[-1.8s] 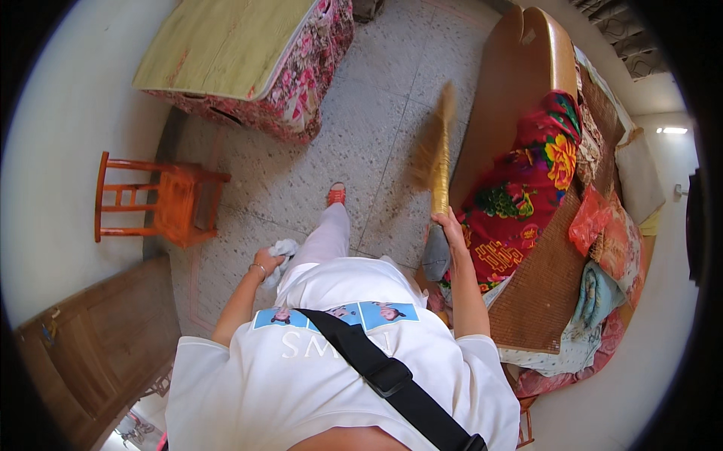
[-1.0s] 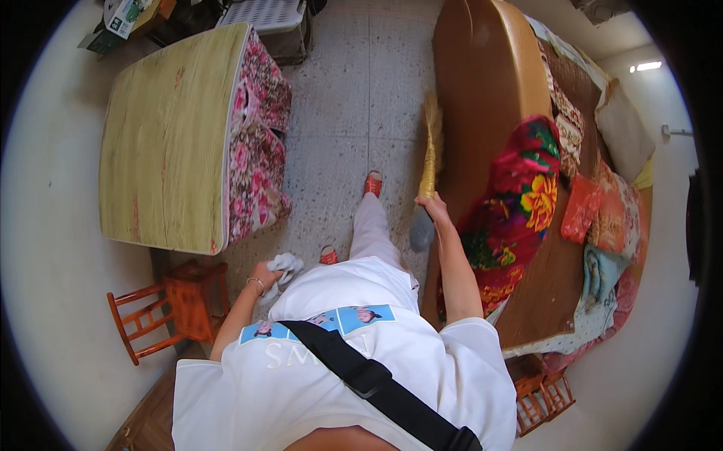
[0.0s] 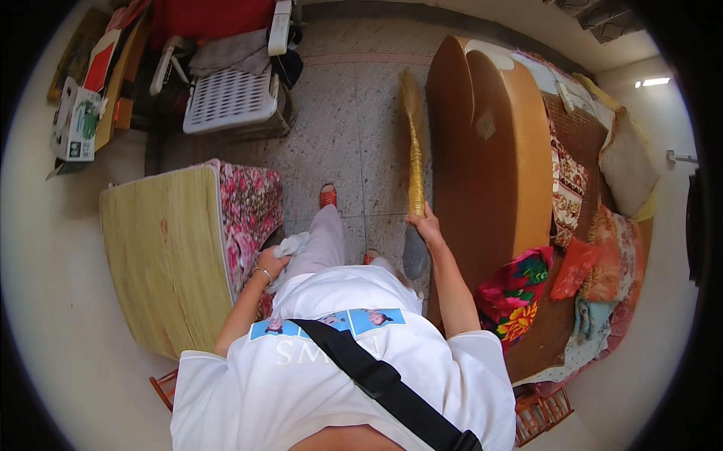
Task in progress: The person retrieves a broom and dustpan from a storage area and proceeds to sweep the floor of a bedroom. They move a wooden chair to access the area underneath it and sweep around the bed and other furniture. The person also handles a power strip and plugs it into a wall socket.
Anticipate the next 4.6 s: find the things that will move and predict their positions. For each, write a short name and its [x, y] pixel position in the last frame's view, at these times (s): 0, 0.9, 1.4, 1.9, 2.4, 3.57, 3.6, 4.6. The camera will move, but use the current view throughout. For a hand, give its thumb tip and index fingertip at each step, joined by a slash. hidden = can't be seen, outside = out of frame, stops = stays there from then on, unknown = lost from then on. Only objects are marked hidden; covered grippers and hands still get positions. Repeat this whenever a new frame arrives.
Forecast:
straw broom with yellow handle: [416, 171] [404, 96] [424, 45] [436, 11] outside outside outside outside
white cleaning cloth: [291, 246] [272, 180] [303, 106] [344, 42] outside outside outside outside
left hand: [288, 258]/[285, 251] [268, 185]/[267, 180] [295, 108]/[293, 107] [337, 43]/[335, 43] outside outside outside outside
right hand: [406, 215]/[423, 200] [387, 114]/[395, 115] [409, 61]/[422, 69] [432, 24]/[433, 27] outside/[429, 0] outside outside outside

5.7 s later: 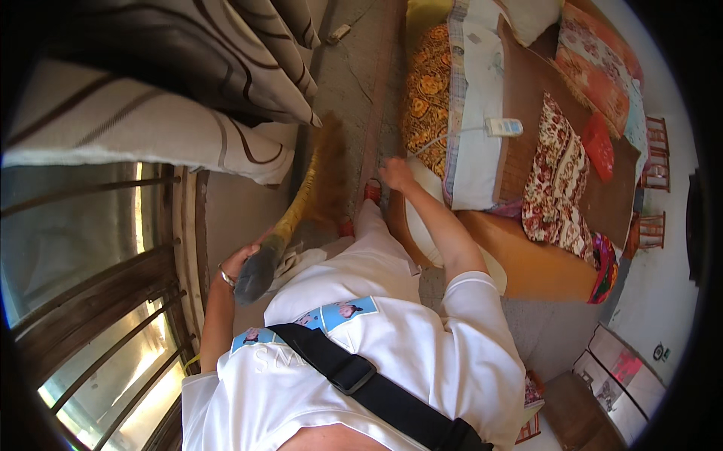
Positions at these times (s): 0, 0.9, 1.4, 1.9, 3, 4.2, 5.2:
straw broom with yellow handle: [300, 203] [292, 191] [321, 153] [313, 156] hidden hidden hidden
white cleaning cloth: [294, 264] [283, 238] [267, 201] [294, 199] [427, 110] outside outside
white power strip with cord: [338, 34] [338, 34] [338, 34] [338, 34] [338, 34] [374, 36] outside
white corded controller: [504, 127] [514, 119] [515, 118] [516, 117] [540, 187] hidden hidden
left hand: [256, 246]/[271, 234] [247, 231]/[258, 228] [232, 182]/[229, 183] [269, 164]/[278, 176] [445, 96]/[448, 85] outside outside
right hand: [383, 170]/[387, 167] [454, 95]/[450, 93] [517, 79]/[510, 75] [577, 88]/[568, 79] [648, 188]/[635, 175] outside/[408, 14] unknown

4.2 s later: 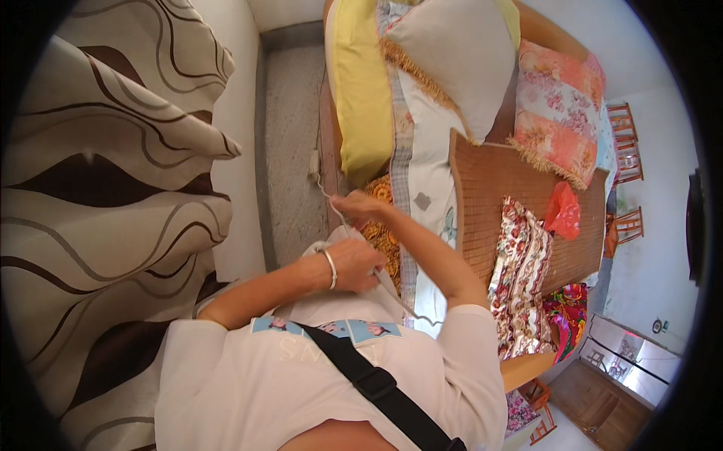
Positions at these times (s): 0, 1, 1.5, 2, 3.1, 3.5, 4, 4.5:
white cleaning cloth: [337, 240] [299, 170] [366, 136] [340, 113] [297, 60] [299, 34] outside outside
white power strip with cord: [315, 165] [270, 61] [430, 84] [443, 83] [443, 83] [450, 106] outside outside
left hand: [373, 278]/[373, 269] [291, 149]/[302, 152] [374, 114]/[374, 106] [346, 90]/[347, 91] [302, 47]/[302, 47] [303, 24]/[305, 24] outside outside
right hand: [333, 198]/[345, 213] [491, 20]/[457, 20] [631, 184]/[628, 177] [545, 141]/[554, 132] [408, 2]/[404, 3] [430, 12]/[428, 15] outside outside

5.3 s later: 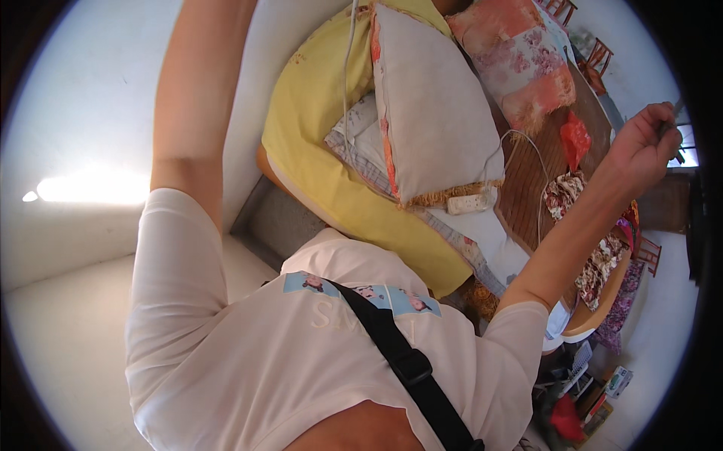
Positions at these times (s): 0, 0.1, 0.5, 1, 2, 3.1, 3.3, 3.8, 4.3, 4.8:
white cleaning cloth: [287, 139] [291, 131] [309, 98] [309, 138] [315, 154] [412, 256] [421, 263] [448, 273] [501, 307] [502, 290]
right hand: [675, 134]/[669, 125] [670, 131]/[664, 120] [550, 84]/[554, 84] [410, 37]/[418, 36] [450, 202]/[461, 194] [467, 301]/[467, 298] [462, 312]/[463, 308] [490, 315]/[490, 312] [517, 321]/[516, 318] [507, 344]/[506, 341]

